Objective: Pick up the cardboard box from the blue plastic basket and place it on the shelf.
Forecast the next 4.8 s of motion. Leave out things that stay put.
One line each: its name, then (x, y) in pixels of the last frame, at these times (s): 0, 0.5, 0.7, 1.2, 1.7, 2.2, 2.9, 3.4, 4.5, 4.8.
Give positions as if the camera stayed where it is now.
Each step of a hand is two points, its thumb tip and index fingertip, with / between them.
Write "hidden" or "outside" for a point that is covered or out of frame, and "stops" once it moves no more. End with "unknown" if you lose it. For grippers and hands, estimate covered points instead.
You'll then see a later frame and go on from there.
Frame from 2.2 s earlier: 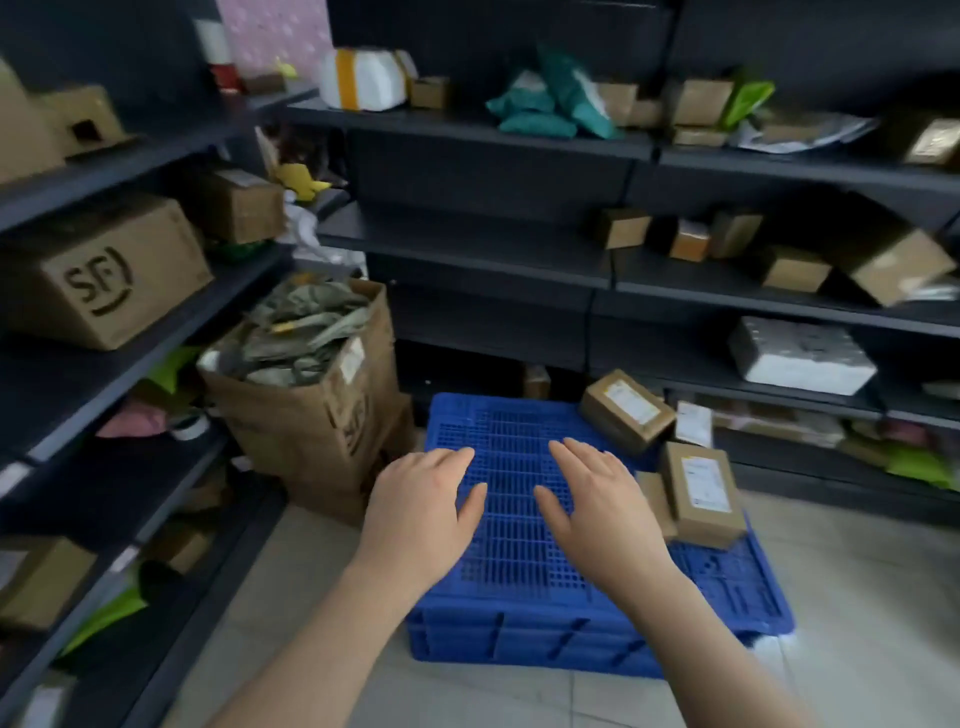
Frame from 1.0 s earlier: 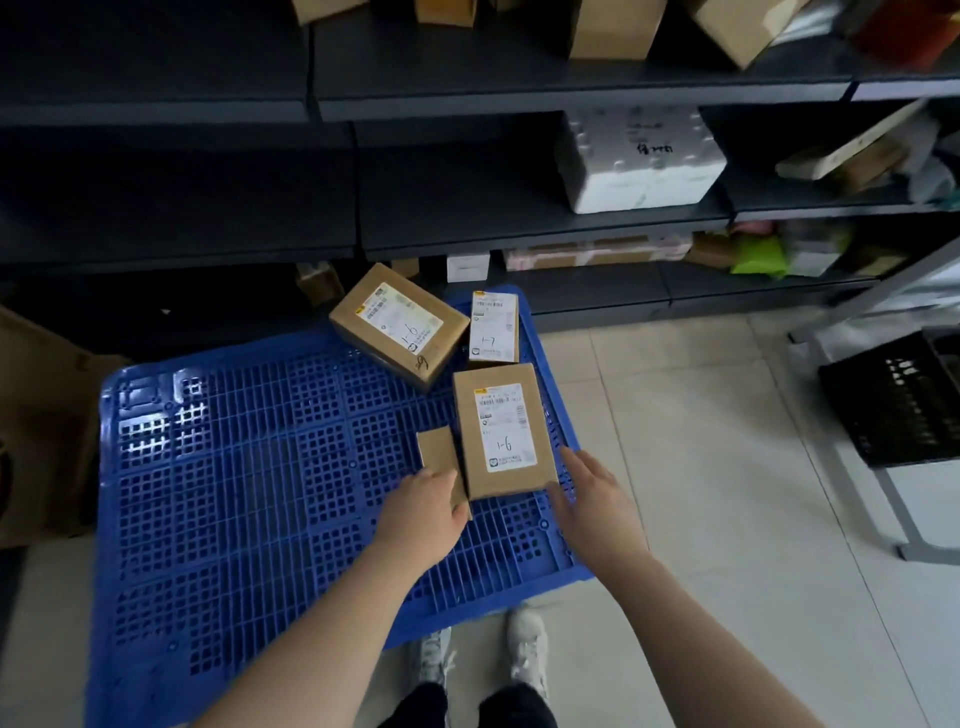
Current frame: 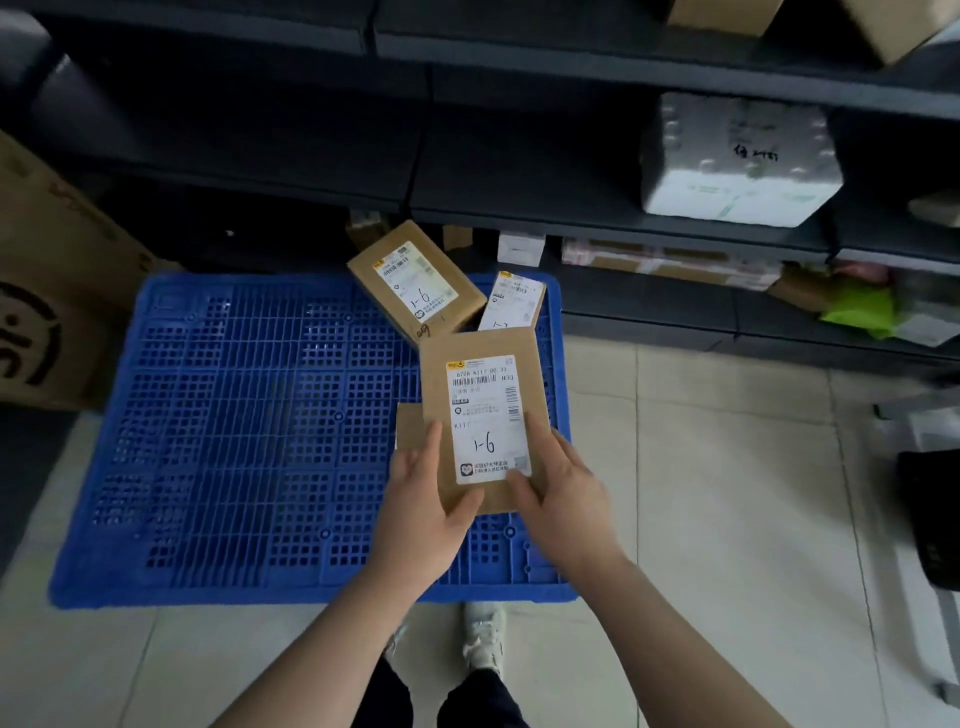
cardboard box labelled 1-6: (483, 417) (44, 414) outside hidden hidden hidden hidden hidden hidden hidden
left hand: (481, 482)/(433, 408) outside unknown
right hand: (510, 468)/(525, 403) outside unknown

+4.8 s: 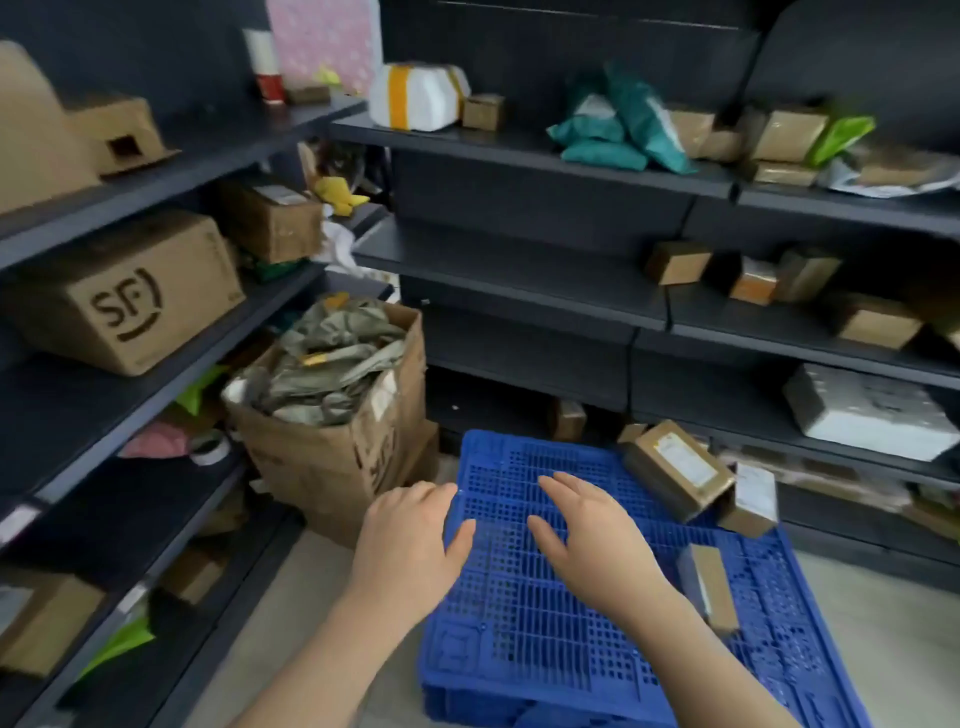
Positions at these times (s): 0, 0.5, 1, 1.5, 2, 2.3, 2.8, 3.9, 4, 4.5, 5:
taped cardboard box labelled 1-6 with marker scribble: (678, 468) (678, 468) (678, 468) (662, 465) (628, 462) (609, 436) (485, 396) outside outside outside outside
left hand: (475, 517)/(455, 483) (712, 473)/(681, 444) (709, 482)/(684, 457) (678, 494)/(657, 466) (637, 485)/(615, 449) (627, 461)/(605, 422) (519, 446)/(497, 405) outside outside outside outside
right hand: (528, 509)/(539, 460) (778, 471)/(772, 457) (744, 469)/(747, 450) (694, 482)/(692, 457) (659, 479)/(653, 451) (647, 448)/(637, 424) (557, 399)/(525, 360) outside outside outside outside

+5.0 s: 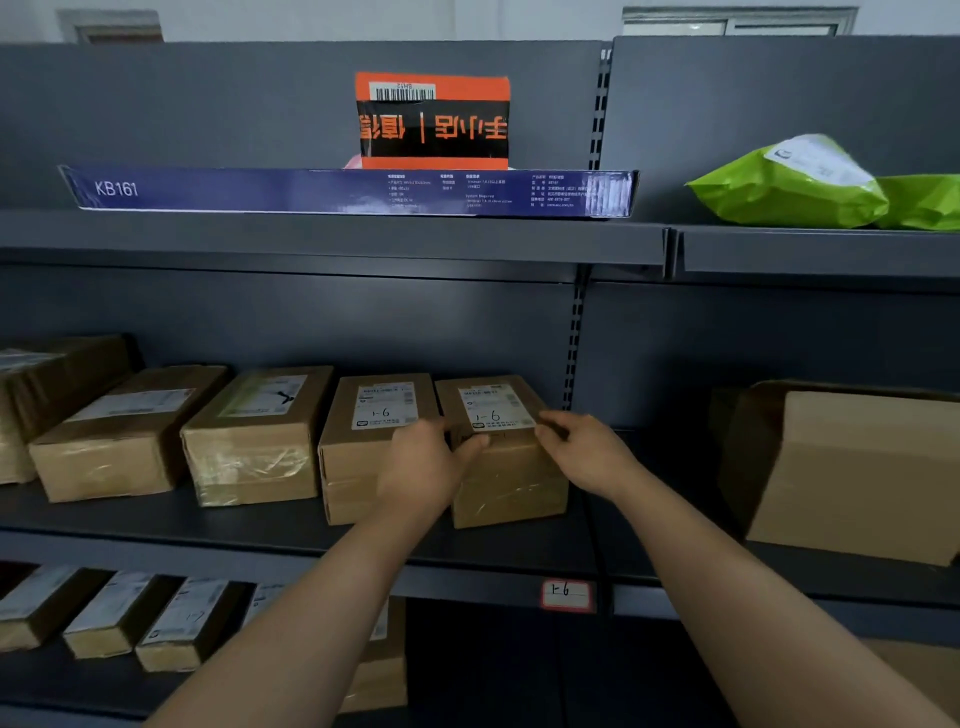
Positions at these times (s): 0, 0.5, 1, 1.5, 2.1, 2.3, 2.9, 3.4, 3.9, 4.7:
left hand: (488, 433)/(468, 433) (473, 450)/(463, 430) outside unknown
right hand: (535, 420)/(537, 406) (530, 452)/(535, 436) outside unknown

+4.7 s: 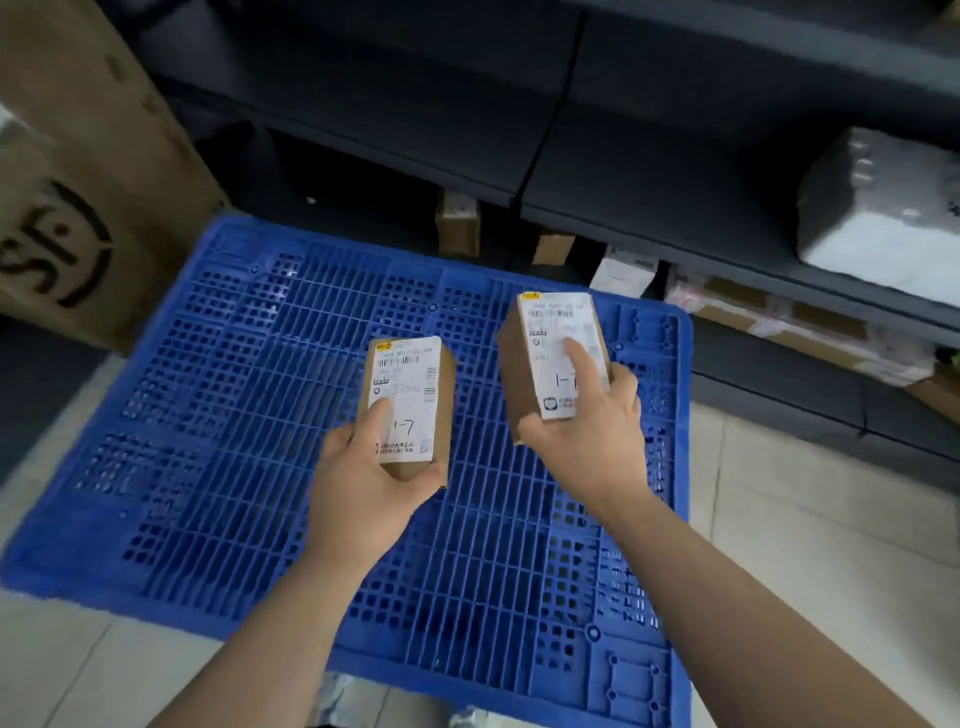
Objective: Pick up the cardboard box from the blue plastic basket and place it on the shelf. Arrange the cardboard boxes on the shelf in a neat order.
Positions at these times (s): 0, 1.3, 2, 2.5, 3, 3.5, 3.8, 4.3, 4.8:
small narrow cardboard box labelled 1-7: (406, 402) hidden outside outside outside stops
small cardboard box labelled 1-7: (554, 362) hidden outside outside outside outside stops

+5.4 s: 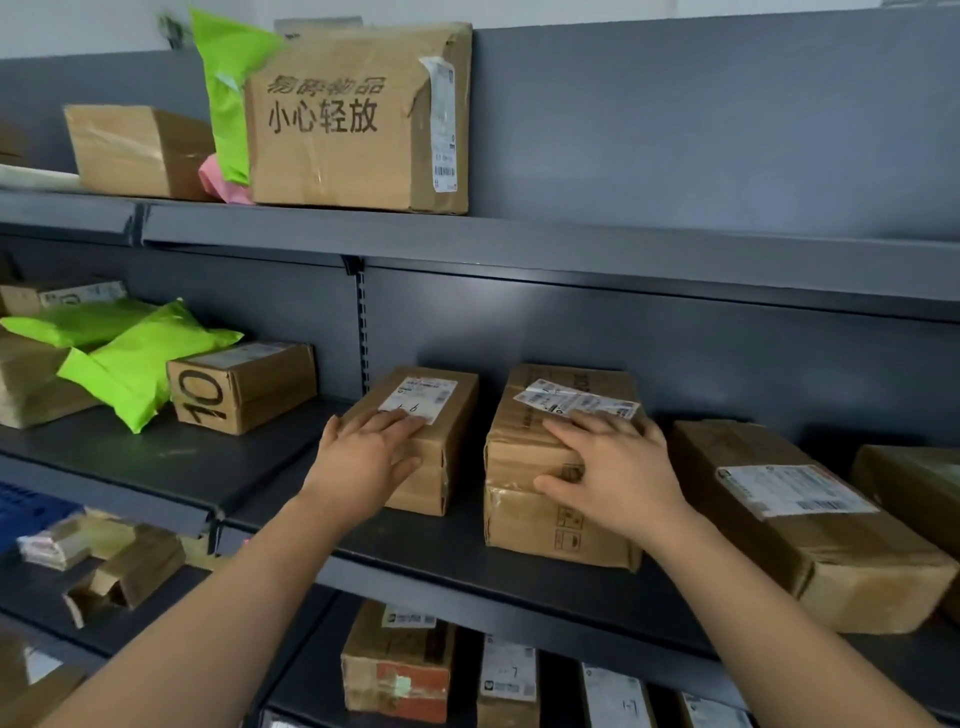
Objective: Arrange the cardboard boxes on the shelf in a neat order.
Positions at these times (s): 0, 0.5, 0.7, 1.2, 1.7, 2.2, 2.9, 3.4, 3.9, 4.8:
plain cardboard box with white label: (411, 435) (384, 426) (382, 426) (379, 424) (360, 423) stops
large taped cardboard box: (564, 459) (527, 458) (519, 456) (508, 454) (493, 447) stops
flat cardboard box with red-edged label: (807, 518) (807, 518) (807, 518) (807, 518) (807, 518) (794, 522) (664, 492) stops
taped cardboard box with black mark on label: (918, 495) (918, 495) (918, 495) (918, 495) (918, 495) outside (857, 532) (845, 527) (877, 538) (877, 538)
left hand: (420, 451)/(425, 408) (371, 441)/(384, 397) (368, 439)/(380, 397) (378, 425)/(382, 386) (708, 484)/(692, 437) (900, 581)/(863, 509) (682, 541)/(696, 490) (694, 528)/(699, 477) outside outside
right hand: (534, 470)/(541, 406) (457, 461)/(481, 401) (444, 461)/(471, 402) (448, 445)/(485, 390) (828, 533)/(845, 468) outside (836, 570)/(863, 485) (825, 561)/(851, 480) outside outside

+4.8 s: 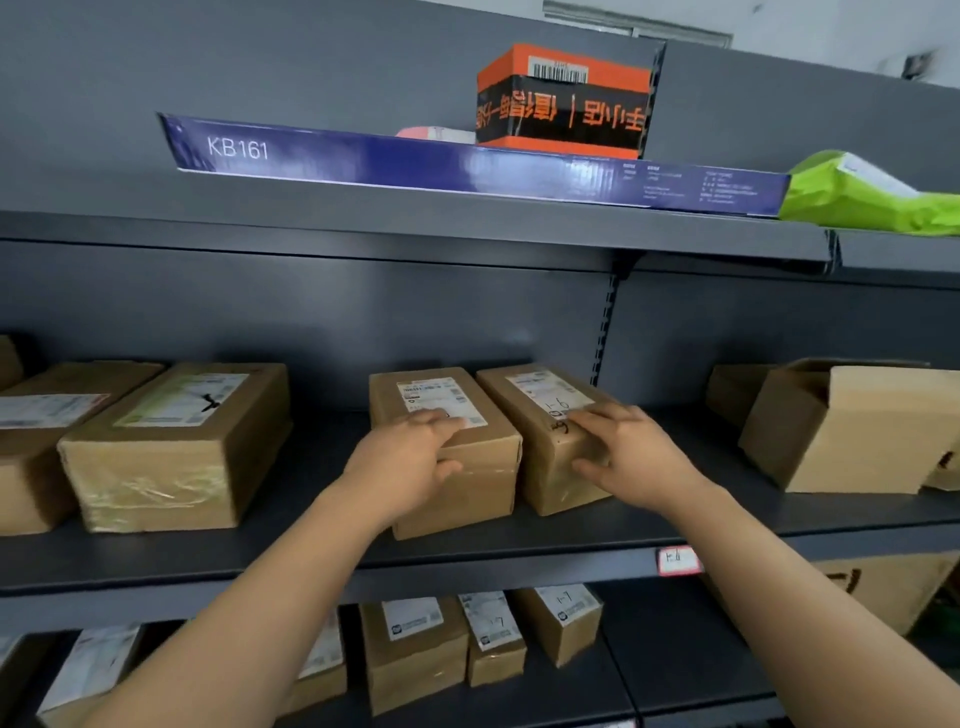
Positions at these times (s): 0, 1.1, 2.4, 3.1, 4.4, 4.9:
cardboard box labelled 1-6: (447, 447) (346, 434) (243, 468) hidden hidden hidden
taped cardboard box labelled 1-6 with marker scribble: (558, 435) (455, 430) hidden hidden hidden hidden
left hand: (463, 454)/(468, 403) (332, 442)/(354, 398) outside outside outside (67, 701)/(97, 640)
right hand: (572, 461)/(567, 405) (447, 454)/(459, 403) outside outside outside (155, 723)/(187, 646)

